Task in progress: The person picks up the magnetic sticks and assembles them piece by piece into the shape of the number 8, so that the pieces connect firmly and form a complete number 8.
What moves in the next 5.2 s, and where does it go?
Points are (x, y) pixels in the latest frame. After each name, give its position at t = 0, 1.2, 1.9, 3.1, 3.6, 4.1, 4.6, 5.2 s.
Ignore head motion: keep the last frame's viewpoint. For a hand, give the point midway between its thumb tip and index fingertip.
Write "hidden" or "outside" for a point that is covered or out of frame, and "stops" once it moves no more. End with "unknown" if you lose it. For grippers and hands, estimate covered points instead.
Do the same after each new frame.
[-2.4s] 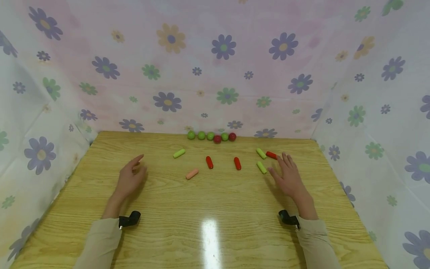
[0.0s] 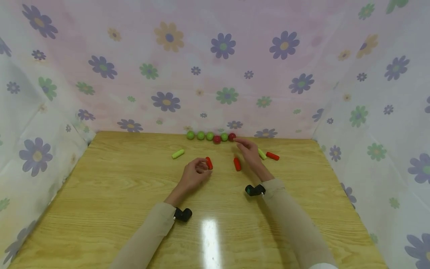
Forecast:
red magnetic stick: (209, 163) (208, 163) (209, 161) (213, 159) (214, 155) stops
red magnetic ball: (232, 137) (235, 138) (239, 139) (230, 144) (229, 147) (227, 148) (225, 150) (224, 151)
left hand: (214, 167) (215, 164) (212, 164) (215, 158) (215, 156) stops
right hand: (240, 142) (239, 137) (243, 137) (236, 142) (234, 144) (232, 146) (230, 148) (229, 149)

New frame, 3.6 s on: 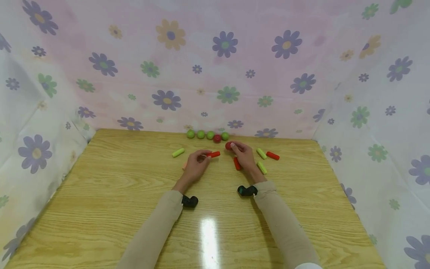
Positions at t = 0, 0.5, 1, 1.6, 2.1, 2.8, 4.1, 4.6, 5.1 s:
red magnetic ball: (229, 146) (227, 148) (225, 149) (225, 150) (224, 151) (223, 154) stops
left hand: (215, 155) (215, 153) (215, 153) (214, 154) (215, 154) (213, 153) (207, 149) (199, 145) (195, 133)
right hand: (235, 143) (233, 145) (230, 147) (229, 148) (229, 150) (228, 153) stops

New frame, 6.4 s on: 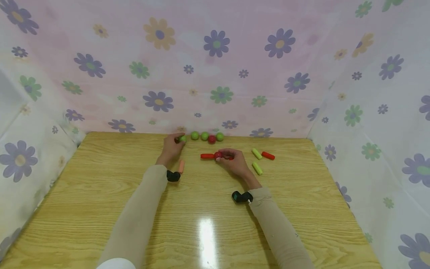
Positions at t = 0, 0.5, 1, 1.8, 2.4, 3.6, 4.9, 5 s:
green magnetic ball: (183, 139) (182, 140) (185, 138) (196, 148) (200, 153) (196, 157) stops
left hand: (188, 137) (188, 138) (190, 137) (201, 147) (203, 151) stops

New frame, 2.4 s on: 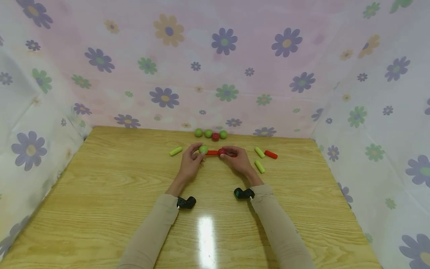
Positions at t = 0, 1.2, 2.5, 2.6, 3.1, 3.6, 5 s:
left hand: (207, 149) (204, 151) (205, 151) (205, 151) (204, 151) (196, 149) (188, 161)

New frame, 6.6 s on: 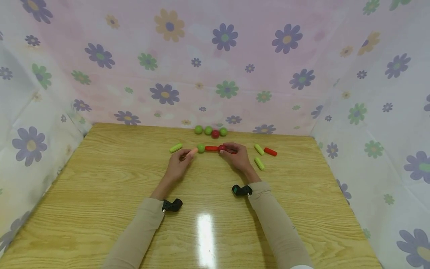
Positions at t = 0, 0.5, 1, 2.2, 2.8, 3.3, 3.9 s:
peach magnetic stick: (192, 152) (192, 152) (197, 153) (199, 158) stops

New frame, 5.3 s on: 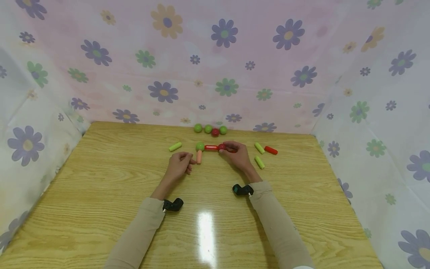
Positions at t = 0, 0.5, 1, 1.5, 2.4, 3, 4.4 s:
green magnetic ball: (198, 129) (198, 129) (198, 129) (198, 129) (199, 130) (193, 138) (190, 161)
left hand: (196, 154) (194, 149) (195, 141) (195, 133) (203, 130) (199, 136) (195, 162)
right hand: (226, 148) (236, 137) (215, 149) (208, 155) (208, 157) (206, 158) (203, 160)

